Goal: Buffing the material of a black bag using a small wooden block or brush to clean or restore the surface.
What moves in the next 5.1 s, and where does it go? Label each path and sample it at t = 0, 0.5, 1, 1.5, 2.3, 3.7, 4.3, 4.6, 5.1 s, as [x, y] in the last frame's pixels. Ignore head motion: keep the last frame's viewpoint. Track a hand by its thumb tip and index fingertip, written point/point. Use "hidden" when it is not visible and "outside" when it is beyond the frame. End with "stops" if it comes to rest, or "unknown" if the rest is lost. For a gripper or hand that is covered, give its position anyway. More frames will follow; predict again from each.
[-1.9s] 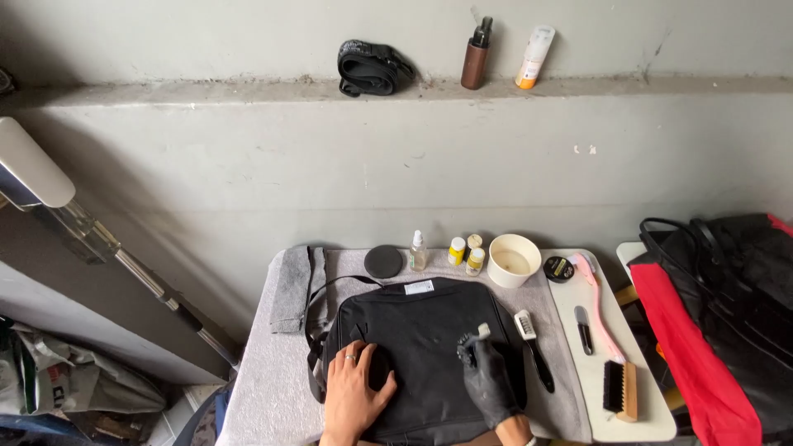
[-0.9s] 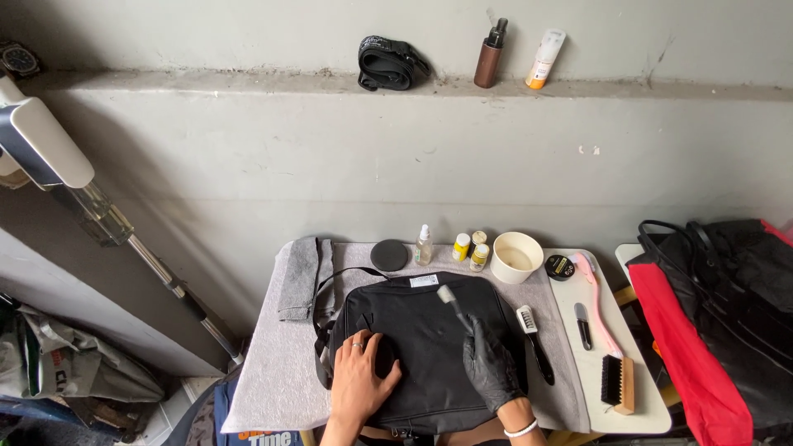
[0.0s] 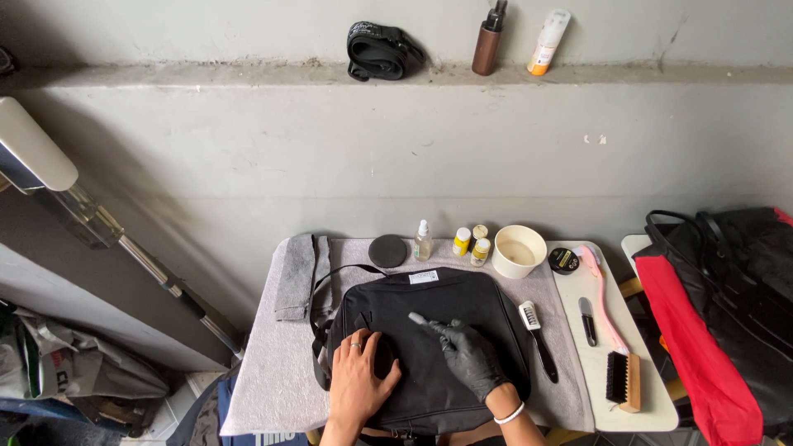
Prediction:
small toothbrush with white bristles: [431, 326] [436, 322] [426, 325] [426, 325] [440, 322] [469, 307] [465, 309] [423, 337] [443, 310]
right hand: [446, 342]/[432, 324] [448, 340]/[439, 321] [439, 343]/[419, 322] [440, 338]/[422, 321] [454, 333]/[424, 312] [481, 327]/[466, 305] [477, 332]/[470, 312] [441, 363]/[428, 342] [450, 326]/[430, 297]

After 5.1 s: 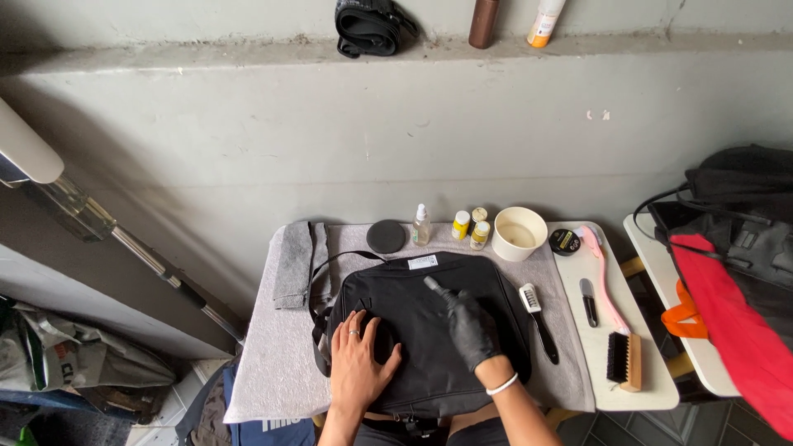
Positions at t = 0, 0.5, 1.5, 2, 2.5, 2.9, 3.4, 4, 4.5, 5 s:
small toothbrush with white bristles: [442, 294] [477, 301] [447, 295] [473, 319] [420, 324] [472, 307] [441, 326] [413, 332] [410, 323] [434, 329]
left hand: [399, 345]/[376, 320] [399, 345]/[378, 319] [399, 345]/[377, 320] [400, 344]/[378, 319] [400, 345]/[377, 318] [399, 345]/[377, 320] [397, 345]/[377, 319] [399, 345]/[377, 319] [393, 340]/[372, 317] [378, 338]/[378, 320]
right hand: [450, 310]/[430, 281] [488, 318]/[475, 298] [458, 313]/[443, 293] [487, 342]/[476, 322] [436, 350]/[429, 330] [487, 328]/[474, 305] [458, 344]/[452, 331] [429, 351]/[420, 335] [427, 340]/[416, 325] [448, 349]/[443, 335]

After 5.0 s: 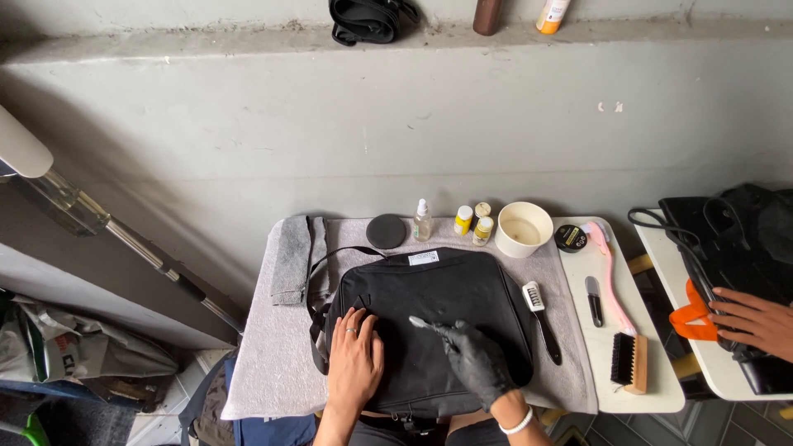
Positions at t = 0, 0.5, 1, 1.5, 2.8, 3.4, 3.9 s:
small toothbrush with white bristles: [432, 327] [409, 356] [405, 297] [458, 334] [419, 320] [459, 337] [415, 295]
left hand: [375, 336]/[375, 318] [381, 333]/[370, 319] [389, 346]/[370, 319] stops
right hand: [447, 348]/[441, 333] [423, 372]/[412, 357] [417, 309]/[411, 302] [477, 359]/[473, 343] [435, 343]/[422, 325] [476, 366]/[477, 349] [428, 311]/[423, 306]

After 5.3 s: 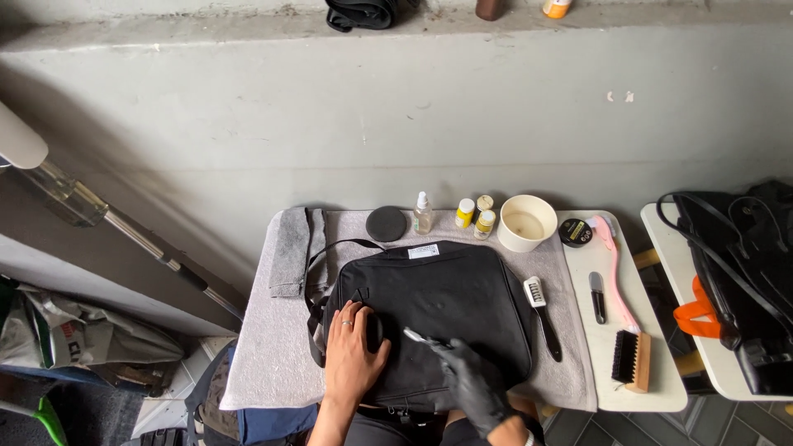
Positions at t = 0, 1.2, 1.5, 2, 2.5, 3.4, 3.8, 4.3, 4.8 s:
small toothbrush with white bristles: [429, 342] [467, 338] [477, 308] [427, 336] [430, 297] [415, 312] [443, 327] [393, 313] [462, 325]
right hand: [447, 365]/[432, 345] [484, 369]/[477, 346] [490, 330]/[485, 313] [447, 364]/[438, 344] [440, 316]/[436, 306] [425, 331]/[424, 321] [458, 346]/[450, 329] [408, 333]/[399, 319] [479, 350]/[471, 333]

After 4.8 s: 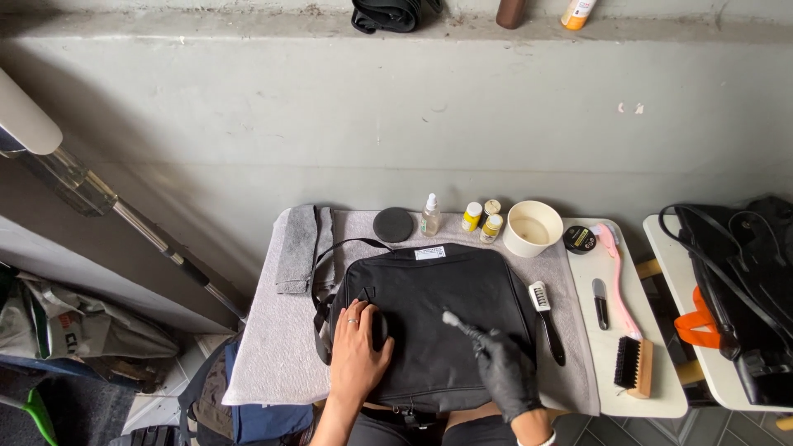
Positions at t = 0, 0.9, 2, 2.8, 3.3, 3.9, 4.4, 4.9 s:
small toothbrush with white bristles: [465, 327] [492, 309] [486, 325] [471, 344] [412, 348] [473, 311] [458, 346] [460, 307]
right hand: [481, 353]/[473, 335] [503, 333]/[489, 302] [499, 347]/[490, 325] [486, 372]/[482, 356] [419, 368]/[415, 353] [484, 336]/[472, 313] [473, 367]/[460, 344] [469, 334]/[466, 322]

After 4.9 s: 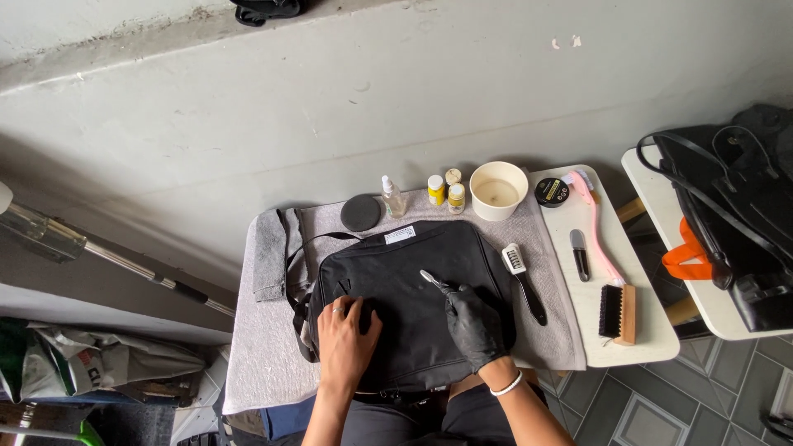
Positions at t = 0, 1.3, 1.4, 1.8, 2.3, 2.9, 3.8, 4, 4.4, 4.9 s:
small toothbrush with white bristles: [439, 284] [448, 274] [448, 272] [447, 270] [445, 271] [382, 284] [345, 263] [345, 260] [356, 256] [324, 286]
round black sponge pad: [362, 317] [383, 273] [383, 274] [372, 300] [365, 337] [333, 306] [328, 306] [327, 304] [318, 308] [315, 310]
left hand: [373, 314]/[362, 299] [401, 286]/[402, 268] [398, 289]/[400, 272] [390, 318]/[390, 303] [372, 344]/[373, 335] [345, 304]/[328, 295] [342, 306]/[309, 284] [341, 304]/[311, 285] [332, 307]/[305, 285] [327, 306]/[295, 286]
right hand: [452, 309]/[447, 298] [456, 288]/[452, 276] [455, 289]/[452, 276] [457, 289]/[449, 271] [455, 287]/[450, 274] [392, 298]/[384, 287] [354, 272]/[347, 268] [355, 268]/[347, 265] [362, 266]/[355, 263] [348, 288]/[351, 292]

